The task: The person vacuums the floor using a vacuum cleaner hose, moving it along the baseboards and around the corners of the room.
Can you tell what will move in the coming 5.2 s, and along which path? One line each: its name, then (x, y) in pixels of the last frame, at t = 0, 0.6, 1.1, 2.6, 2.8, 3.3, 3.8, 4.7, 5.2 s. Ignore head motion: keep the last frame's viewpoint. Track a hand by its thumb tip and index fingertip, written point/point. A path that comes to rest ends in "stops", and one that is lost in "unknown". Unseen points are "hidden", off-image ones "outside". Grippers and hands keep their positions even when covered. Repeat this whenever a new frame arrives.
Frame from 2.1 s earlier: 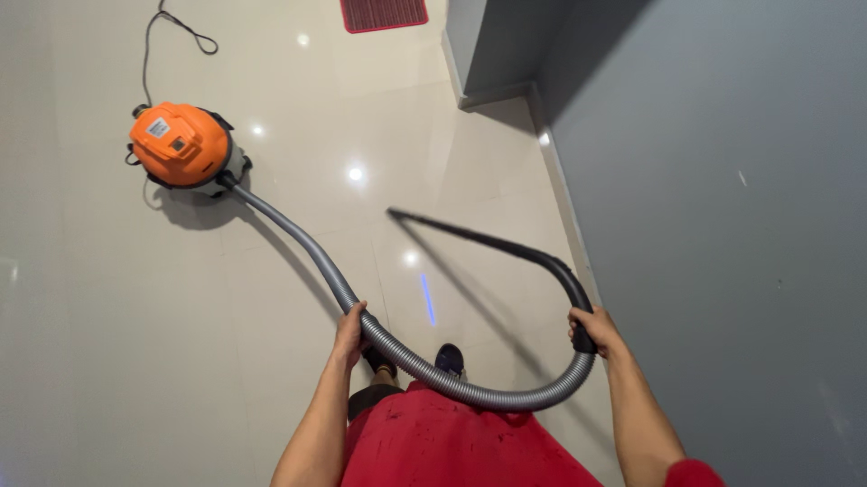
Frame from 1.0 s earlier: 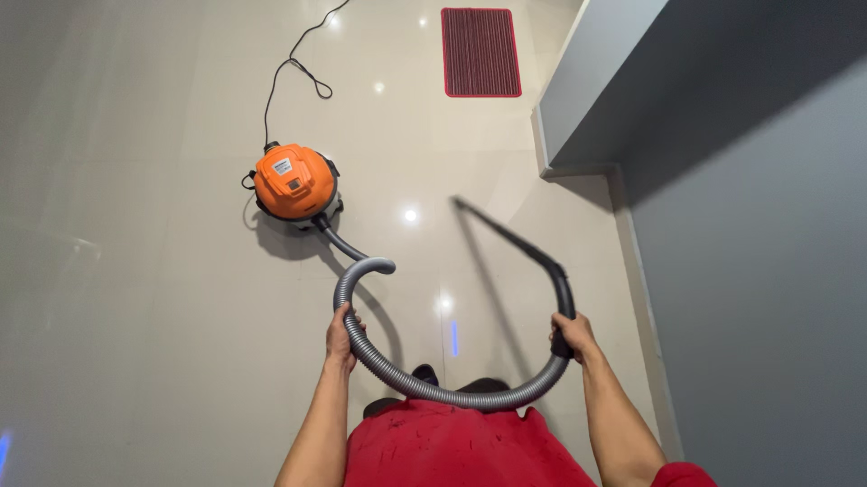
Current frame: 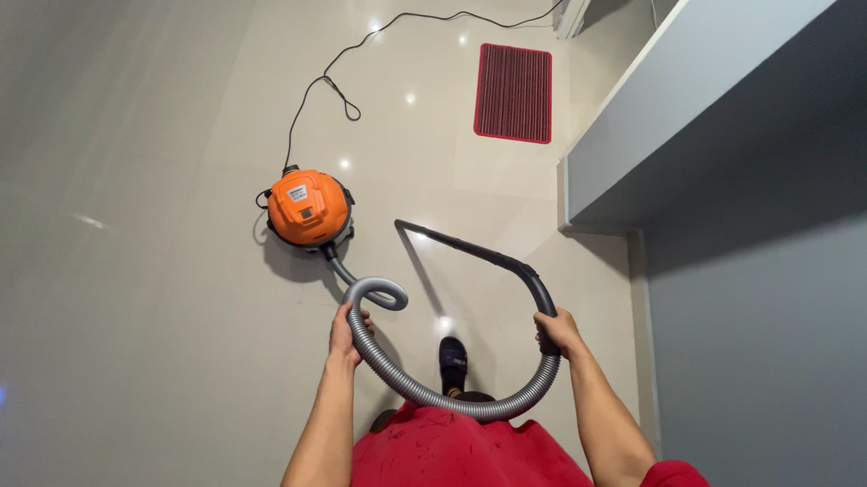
grey ribbed vacuum hose with black nozzle: (454, 406) (450, 343) (436, 323) (380, 285) (390, 257) (400, 223) (402, 210) (382, 231) (377, 230)
left hand: (348, 302)/(359, 309) (322, 267)/(334, 273) (287, 279)/(298, 286) (320, 191)/(318, 199) (319, 145)/(323, 157) (296, 117)/(303, 124) (283, 110)/(291, 120) (323, 127)/(337, 142) (335, 131)/(346, 146)
right hand: (537, 316)/(540, 320) (532, 257)/(534, 261) (509, 232)/(511, 236) (454, 184)/(459, 187) (479, 179)/(483, 184) (484, 159)/(488, 163) (478, 151)/(481, 156) (465, 185)/(468, 190) (487, 219)/(486, 227)

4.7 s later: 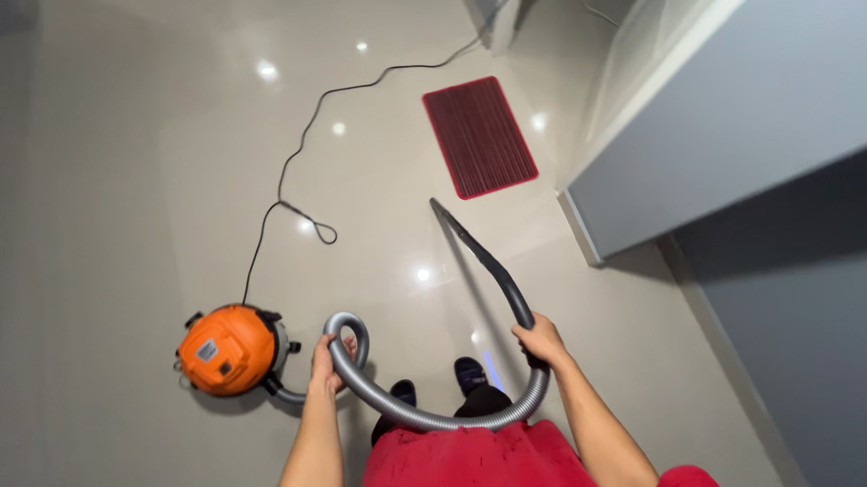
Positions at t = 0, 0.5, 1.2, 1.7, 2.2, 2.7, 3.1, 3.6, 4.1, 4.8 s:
grey ribbed vacuum hose with black nozzle: (454, 425) (447, 422) (455, 422) (451, 408) (456, 419) (462, 467) (456, 479) (490, 486) (495, 450) (499, 439)
left hand: (335, 326)/(355, 332) (349, 323)/(366, 329) (383, 352)/(393, 355) (382, 355)/(385, 353) (374, 348)/(381, 350) (381, 340)/(391, 345) (397, 328)/(406, 332) (422, 365)/(421, 358) (425, 359)/(423, 365) (426, 349)/(423, 351)
right hand: (517, 328)/(521, 329) (556, 353)/(559, 361) (541, 321)/(561, 311) (522, 301)/(536, 293) (527, 314)/(542, 306) (554, 396)/(556, 408) (542, 433)/(545, 433) (581, 430)/(585, 430) (574, 367)/(587, 353) (578, 369)/(592, 358)

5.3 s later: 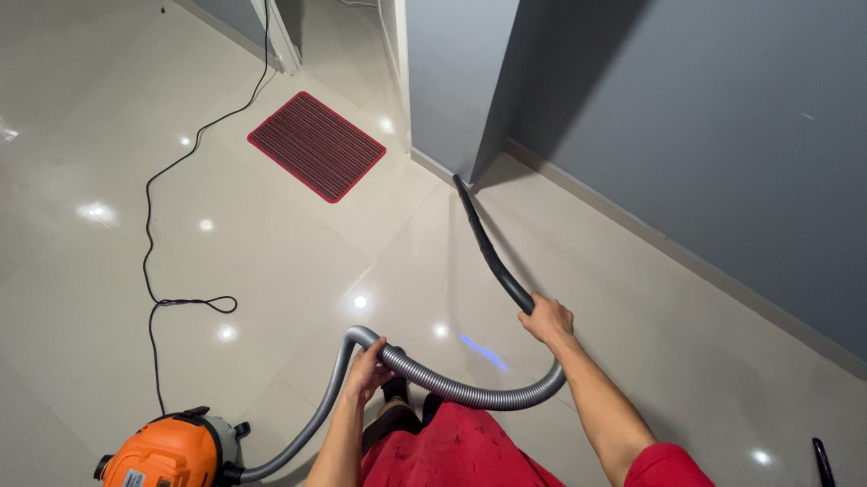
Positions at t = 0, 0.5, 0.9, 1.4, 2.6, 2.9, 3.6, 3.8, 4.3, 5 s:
grey ribbed vacuum hose with black nozzle: (485, 399) (484, 416) (443, 346) (420, 314) (432, 407) (428, 406) (447, 360) (466, 342) (509, 324) (498, 354)
left hand: (382, 339)/(383, 346) (389, 338)/(393, 346) (335, 302)/(343, 311) (315, 301)/(324, 310) (329, 303)/(336, 312) (343, 312)/(348, 316) (370, 307)/(375, 314) (386, 304)/(391, 314) (414, 311)/(418, 320) (405, 311)/(408, 320)
right hand: (522, 315)/(531, 306) (539, 326)/(550, 320) (539, 244)/(541, 248) (523, 215)/(526, 218) (514, 334)/(516, 338) (495, 316)/(499, 319) (506, 266)/(512, 268) (516, 243)/(524, 245) (551, 217)/(558, 223) (553, 267)/(557, 271)

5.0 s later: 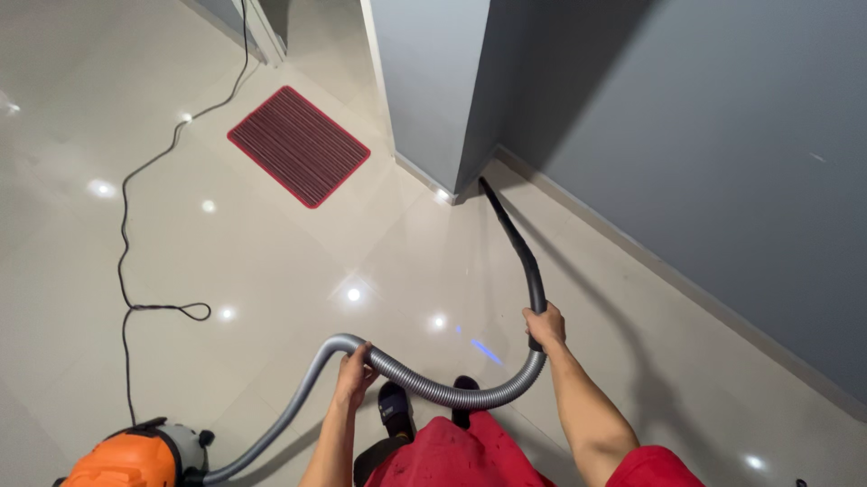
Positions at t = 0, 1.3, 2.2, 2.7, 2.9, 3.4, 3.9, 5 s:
grey ribbed vacuum hose with black nozzle: (458, 398) (451, 425) (485, 375) (505, 357) (511, 361) (509, 395) (495, 412) (414, 384)
left hand: (368, 344)/(371, 352) (369, 348)/(372, 358) (406, 337)/(409, 352) (424, 326)/(422, 334) (428, 326)/(426, 335) (429, 335)/(431, 343) (412, 335)/(412, 343) (327, 357)/(325, 349)
right hand: (525, 310)/(529, 313) (516, 343)/(522, 345) (539, 279)/(547, 272) (559, 268)/(566, 261) (571, 280)/(577, 275) (586, 337)/(593, 335) (579, 366)/(588, 367) (509, 270)/(512, 274)

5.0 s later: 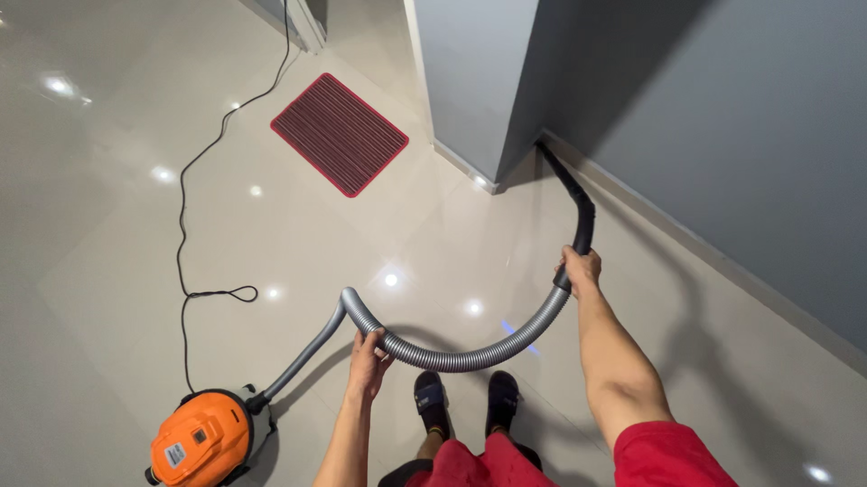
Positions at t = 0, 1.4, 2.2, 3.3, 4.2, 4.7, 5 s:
grey ribbed vacuum hose with black nozzle: (465, 361) (449, 413) (437, 365) (491, 414) (485, 442) (471, 429) (461, 425)
left hand: (380, 332)/(377, 324) (371, 314)/(375, 314) (367, 344)/(365, 344) (406, 326)/(410, 336) (383, 352)/(388, 352) (372, 344)/(379, 345) (364, 340)/(371, 341)
right hand: (563, 249)/(566, 254) (521, 348)/(525, 351) (462, 252)/(469, 241) (555, 354)/(564, 347) (537, 358)/(543, 354) (521, 335)/(527, 332) (510, 332)/(516, 330)

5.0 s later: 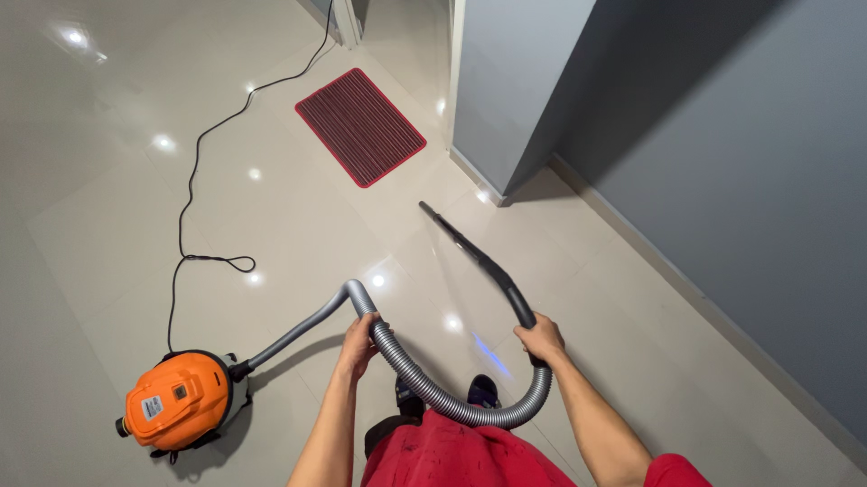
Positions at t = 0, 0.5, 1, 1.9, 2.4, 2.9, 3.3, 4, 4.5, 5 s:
grey ribbed vacuum hose with black nozzle: (458, 411) (454, 391) (445, 367) (417, 339) (433, 365) (465, 389) (489, 402) (475, 398) (484, 386) (497, 373)
left hand: (374, 315)/(379, 318) (365, 307)/(370, 311) (354, 299)/(358, 303) (328, 288)/(332, 295) (359, 285)/(365, 292) (391, 292)/(393, 301) (417, 297)/(418, 306) (417, 286)/(416, 298) (423, 278)/(421, 291) (430, 268)/(427, 281)
right hand: (516, 328)/(521, 327) (507, 307)/(512, 306) (499, 275)/(504, 275) (473, 230)/(480, 232) (491, 276)/(497, 277) (534, 317)/(538, 319) (570, 351)/(574, 354) (560, 335)/(563, 340) (561, 315)/(566, 319) (570, 300)/(574, 303)

